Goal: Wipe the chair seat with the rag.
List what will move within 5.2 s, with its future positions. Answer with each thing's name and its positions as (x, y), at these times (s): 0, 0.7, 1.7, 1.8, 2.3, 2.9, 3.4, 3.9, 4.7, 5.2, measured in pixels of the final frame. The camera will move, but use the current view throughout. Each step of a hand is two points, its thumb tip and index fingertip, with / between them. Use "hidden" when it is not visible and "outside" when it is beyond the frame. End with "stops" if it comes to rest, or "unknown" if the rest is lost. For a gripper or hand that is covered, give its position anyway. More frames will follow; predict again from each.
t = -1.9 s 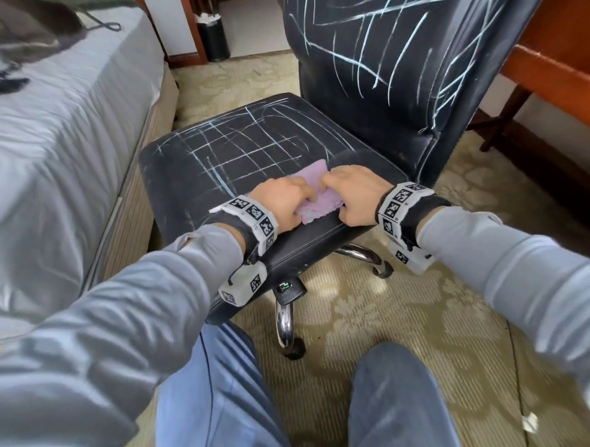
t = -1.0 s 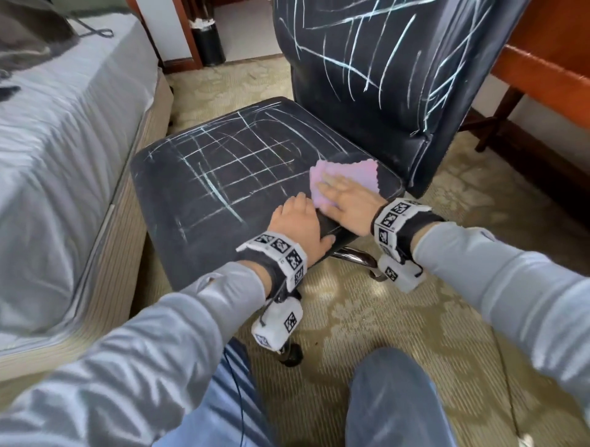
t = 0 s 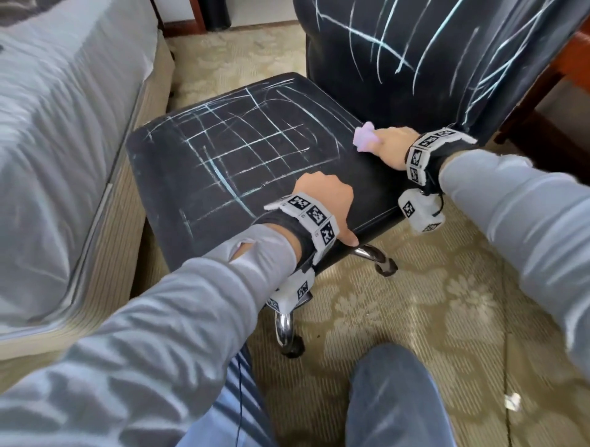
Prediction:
pink cleaning rag: (367, 138) (320, 155) (319, 162) (334, 159) (324, 163) (335, 155) (322, 167) (300, 177) (305, 191) (302, 215)
black leather swivel chair: (309, 136) (309, 136) (309, 136) (309, 136) (309, 136) (309, 137) (308, 143) (297, 142) (295, 145) (282, 141)
left hand: (360, 244)/(330, 210) (358, 241)/(332, 207) (355, 238)/(333, 198) (355, 236)/(336, 191) (355, 236)/(336, 185) (322, 257)/(328, 205) (284, 275)/(294, 227) (314, 270)/(314, 224) (316, 318)/(328, 260) (362, 303)/(373, 251)
right hand: (368, 140)/(378, 148) (326, 156)/(336, 162) (317, 162)/(341, 168) (335, 158)/(353, 164) (310, 165)/(347, 170) (334, 154)/(348, 159) (310, 177)/(330, 180) (296, 188)/(302, 186) (308, 197)/(324, 204) (304, 224)/(307, 222)

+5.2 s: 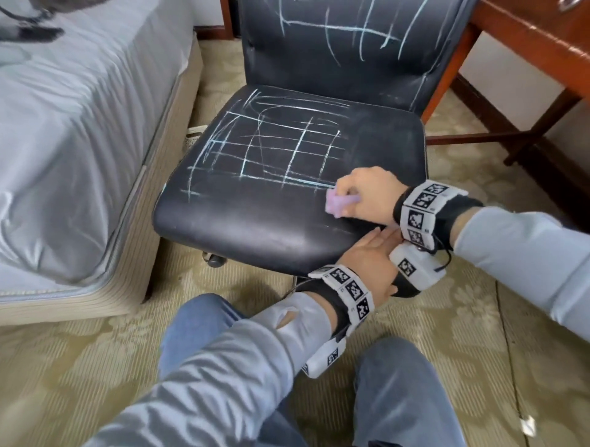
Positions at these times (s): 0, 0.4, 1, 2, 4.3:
pink cleaning rag: (339, 202) (360, 198) (370, 221) (365, 210) (357, 155)
left hand: (388, 287)/(401, 241) (323, 282)/(366, 244) (319, 296)/(362, 246) (331, 296)/(366, 243) (317, 284)/(350, 223)
right hand: (341, 209)/(344, 209) (356, 203)/(364, 204) (374, 226)/(373, 229) (366, 208)/(374, 212) (350, 162)/(344, 165)

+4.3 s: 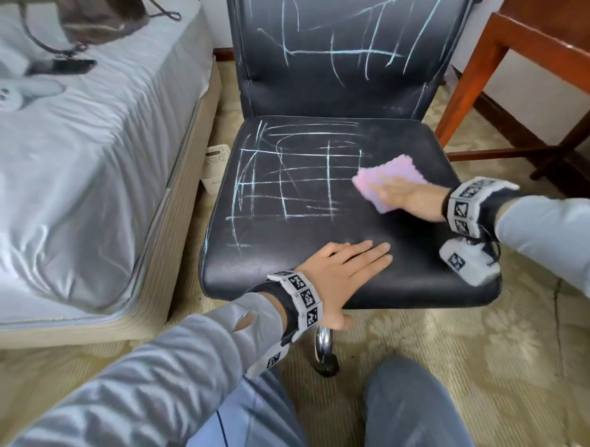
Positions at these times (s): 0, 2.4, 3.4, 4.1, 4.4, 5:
pink cleaning rag: (387, 182) (376, 170) (357, 177) (351, 204) (335, 169) (301, 199)
black leather swivel chair: (339, 166) (339, 143) (339, 148) (340, 144) (339, 142) (335, 144)
left hand: (348, 317)/(383, 253) (379, 291)/(386, 237) (395, 297)/(387, 239) (355, 320)/(366, 260) (345, 311)/(364, 244) (332, 325)/(334, 270)
right hand: (381, 189)/(373, 190) (377, 197)/(371, 188) (346, 206)/(333, 191) (345, 234)/(324, 221) (313, 192)/(308, 181) (298, 225)/(276, 223)

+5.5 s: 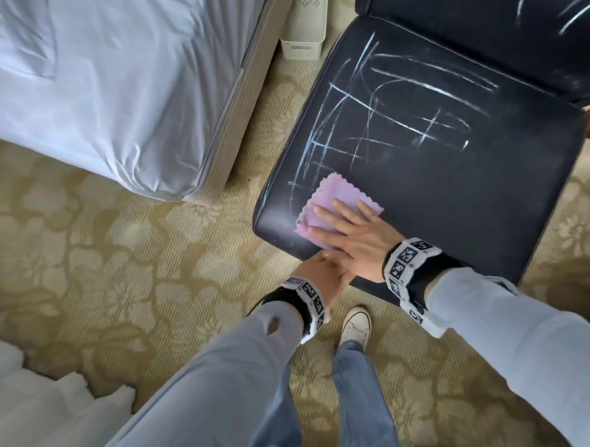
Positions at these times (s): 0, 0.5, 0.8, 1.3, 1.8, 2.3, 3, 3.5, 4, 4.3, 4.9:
pink cleaning rag: (336, 208) (328, 169) (303, 188) (300, 180) (331, 151) (343, 141) (354, 87) (350, 67) (350, 93) (371, 65) (392, 46)
black leather swivel chair: (433, 129) (423, 140) (424, 140) (430, 138) (439, 132) (441, 127) (432, 125) (432, 112) (442, 102) (447, 98) (449, 101)
left hand: (326, 312)/(351, 261) (327, 309)/(362, 252) (333, 297)/(362, 252) (330, 307)/(361, 252) (315, 271)/(335, 213) (316, 239)/(317, 182) (316, 241)/(318, 184) (314, 241)/(319, 183) (334, 188)/(322, 146) (330, 177)/(327, 134) (345, 159)/(340, 113)
right hand: (329, 249)/(310, 225) (316, 202)/(303, 179) (298, 239)/(278, 215) (299, 222)/(279, 200) (327, 187)/(309, 164) (333, 180)/(316, 157) (327, 126)/(318, 102) (339, 105)/(322, 82) (347, 127)/(324, 106) (350, 106)/(340, 80) (370, 68)/(362, 50)

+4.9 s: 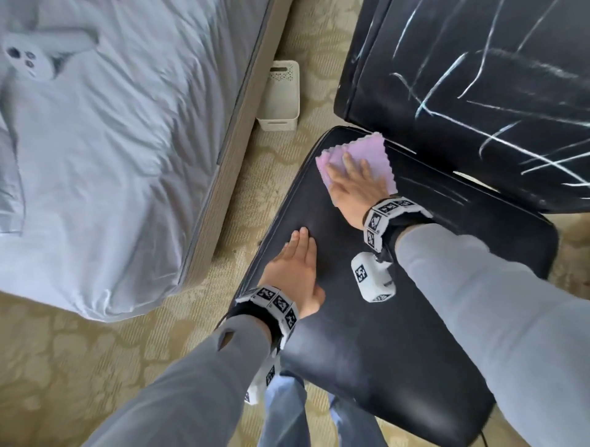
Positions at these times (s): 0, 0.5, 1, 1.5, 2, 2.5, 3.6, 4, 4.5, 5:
pink cleaning rag: (356, 165) (352, 172) (358, 209) (354, 178) (381, 199) (435, 237) (394, 276) (396, 243) (397, 185) (442, 189)
black leather swivel chair: (415, 226) (415, 223) (416, 224) (421, 222) (423, 226) (433, 229) (435, 227) (439, 228) (431, 224) (429, 224)
left hand: (319, 281)/(311, 231) (320, 283)/(311, 233) (322, 277)/(313, 229) (321, 276)/(313, 228) (321, 278)/(314, 227) (347, 284)/(353, 234) (344, 278)/(354, 233) (356, 260)/(355, 235) (346, 237)/(348, 191) (339, 240)/(348, 191)
right hand: (336, 187)/(328, 165) (328, 192)/(326, 165) (331, 243)/(331, 207) (330, 216)/(326, 184) (351, 231)/(349, 202) (399, 267)/(401, 233) (391, 329)/(374, 291) (364, 298)/(358, 260) (364, 212)/(369, 177) (399, 201)/(413, 169)

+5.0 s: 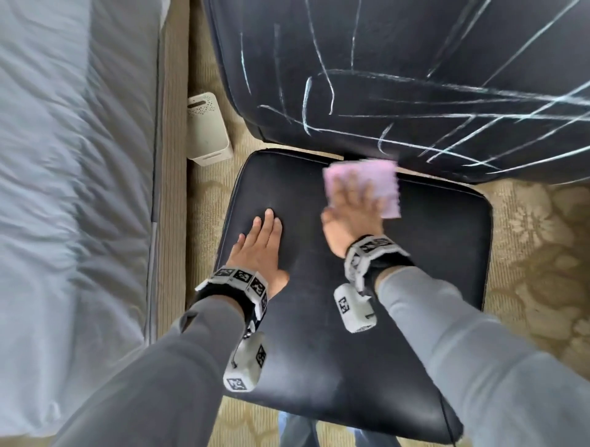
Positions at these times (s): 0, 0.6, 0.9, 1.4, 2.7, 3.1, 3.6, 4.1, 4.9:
pink cleaning rag: (362, 189) (380, 197) (340, 203) (271, 237) (214, 316) (228, 299) (219, 309) (198, 262) (243, 371)
black leather swivel chair: (361, 226) (358, 225) (350, 225) (330, 231) (289, 293) (305, 264) (299, 291) (311, 295) (305, 294)
left hand: (281, 268)/(277, 217) (282, 280)/(274, 221) (276, 293)/(267, 234) (275, 340)/(259, 276) (239, 354)/(209, 314) (247, 328)/(224, 286) (226, 334)/(210, 303) (203, 285)/(194, 261) (249, 398)/(241, 360)
right hand: (326, 213)/(331, 178) (341, 222)/(349, 187) (323, 238)/(317, 200) (270, 280)/(244, 252) (255, 325)/(215, 289) (272, 341)/(285, 300) (254, 345)/(251, 308) (252, 340)/(248, 304) (258, 333)/(248, 296)

